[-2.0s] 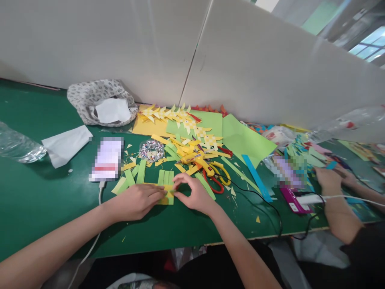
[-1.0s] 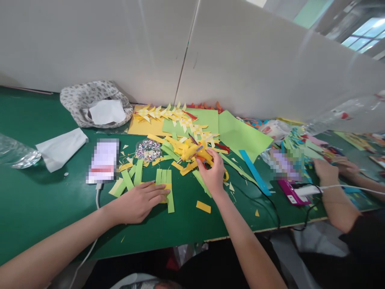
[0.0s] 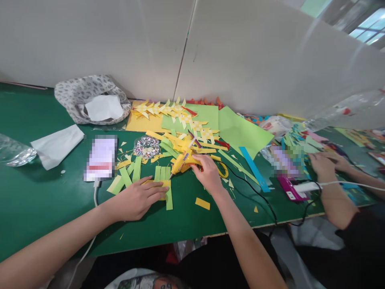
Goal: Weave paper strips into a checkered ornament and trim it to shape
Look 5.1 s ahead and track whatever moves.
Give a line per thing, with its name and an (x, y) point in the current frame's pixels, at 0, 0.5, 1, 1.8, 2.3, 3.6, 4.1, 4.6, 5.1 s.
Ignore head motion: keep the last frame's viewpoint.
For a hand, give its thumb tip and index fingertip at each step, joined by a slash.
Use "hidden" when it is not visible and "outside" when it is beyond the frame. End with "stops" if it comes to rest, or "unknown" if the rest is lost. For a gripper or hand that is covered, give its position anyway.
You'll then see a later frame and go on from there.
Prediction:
green and yellow woven paper piece: (161, 189) (161, 189) (161, 190) (161, 189) (162, 188) (182, 159) (166, 173) (163, 193) (164, 189)
yellow hot glue gun: (182, 161) (181, 161) (181, 163) (204, 160) stops
right hand: (193, 164)/(191, 157) (192, 165)/(190, 157) (191, 167)/(190, 159) (179, 190)/(174, 193) (174, 187)/(169, 188) (182, 173)/(183, 164) (170, 183)/(170, 176) (167, 204)/(169, 194) (188, 170)/(184, 167)

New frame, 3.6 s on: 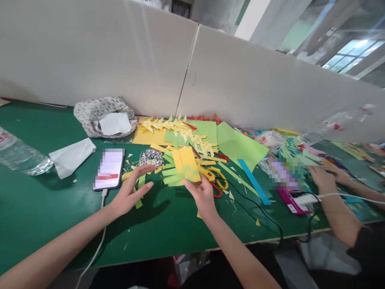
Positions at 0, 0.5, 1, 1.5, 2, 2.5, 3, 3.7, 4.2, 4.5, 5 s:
green and yellow woven paper piece: (184, 169) (170, 183) (166, 201) (167, 198) (162, 195) stops
yellow hot glue gun: (206, 172) (206, 172) (206, 172) (206, 172) (206, 172) (200, 169) (197, 167) (177, 175) stops
right hand: (184, 182)/(185, 174) (174, 192)/(173, 185) (170, 213)/(171, 203) (189, 180)/(186, 178) (166, 193)/(160, 187) (196, 175)/(199, 166) (200, 171)/(202, 162) (187, 179)/(184, 169) (187, 180)/(185, 168) (186, 180)/(182, 169) (185, 181)/(181, 169)

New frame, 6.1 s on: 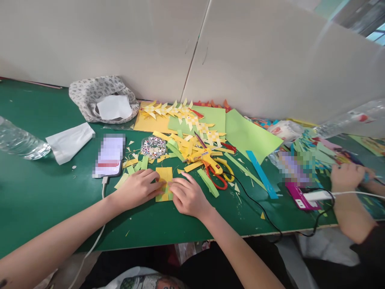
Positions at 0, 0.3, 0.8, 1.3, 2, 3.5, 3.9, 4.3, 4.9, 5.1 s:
green and yellow woven paper piece: (167, 187) (166, 187) (164, 183) (152, 159) (170, 196) stops
left hand: (161, 189)/(161, 184) (161, 190)/(160, 184) (162, 195)/(166, 187) (155, 167)/(153, 156) (166, 194)/(164, 187) (133, 150)/(128, 138) (151, 173)/(151, 177) (164, 194)/(158, 192) (164, 194)/(166, 188) (163, 195)/(167, 189)
right hand: (176, 192)/(169, 192) (168, 199)/(168, 192) (173, 193)/(168, 191) (174, 184)/(181, 166) (170, 187)/(171, 183) (174, 182)/(178, 172) (189, 172)/(188, 167) (173, 185)/(172, 170) (171, 196)/(169, 177) (178, 192)/(173, 176)

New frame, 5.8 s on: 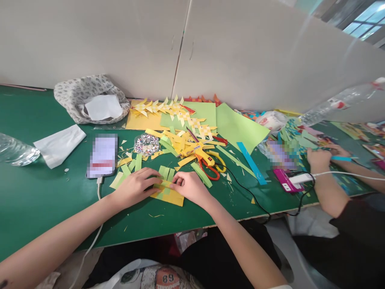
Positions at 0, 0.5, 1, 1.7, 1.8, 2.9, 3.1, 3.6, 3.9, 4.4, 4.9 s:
yellow hot glue gun: (204, 157) (204, 157) (204, 157) (201, 153) (202, 152) (180, 161) (180, 161) (179, 161) (178, 162) (193, 153) (195, 154)
right hand: (171, 185)/(173, 185) (171, 183)/(175, 186) (167, 185)/(180, 188) (197, 157)/(203, 148) (199, 155)/(204, 147) (188, 165)/(187, 162) (188, 165)/(190, 162) (187, 165)/(188, 164) (187, 166)/(188, 165) (193, 159)/(198, 156) (192, 159)/(195, 154)

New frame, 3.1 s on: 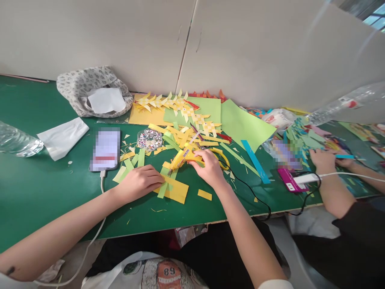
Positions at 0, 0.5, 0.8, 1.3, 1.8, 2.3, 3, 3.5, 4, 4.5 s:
green and yellow woven paper piece: (170, 186) (169, 186) (170, 186) (169, 185) (170, 185) (170, 185) (165, 175) stops
yellow hot glue gun: (183, 157) (183, 157) (182, 158) (197, 149) (200, 150) (200, 151) (205, 152) (205, 152) (205, 152) (204, 149)
right hand: (191, 161)/(194, 158) (191, 162)/(192, 160) (191, 162)/(192, 162) (197, 155)/(203, 152) (196, 155)/(200, 150) (196, 156)/(198, 151) (175, 179)/(182, 175) (178, 171)/(183, 173) (188, 160)/(189, 159) (200, 154)/(203, 145)

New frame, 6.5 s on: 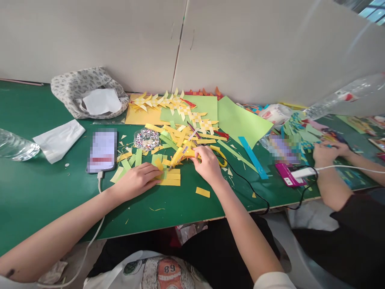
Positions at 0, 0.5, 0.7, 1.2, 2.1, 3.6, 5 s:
yellow hot glue gun: (182, 154) (181, 154) (182, 154) (182, 153) (201, 147) (199, 148) (209, 162)
left hand: (158, 180)/(164, 174) (158, 180)/(163, 174) (158, 181)/(163, 174) (158, 181)/(164, 175) (158, 180)/(167, 173) (166, 181)/(160, 178) (225, 149)/(215, 157)
right hand: (194, 157)/(195, 159) (192, 157)/(194, 161) (194, 156)/(193, 162) (194, 157)/(193, 161) (201, 152)/(206, 153) (197, 155)/(215, 135) (196, 163)/(206, 166)

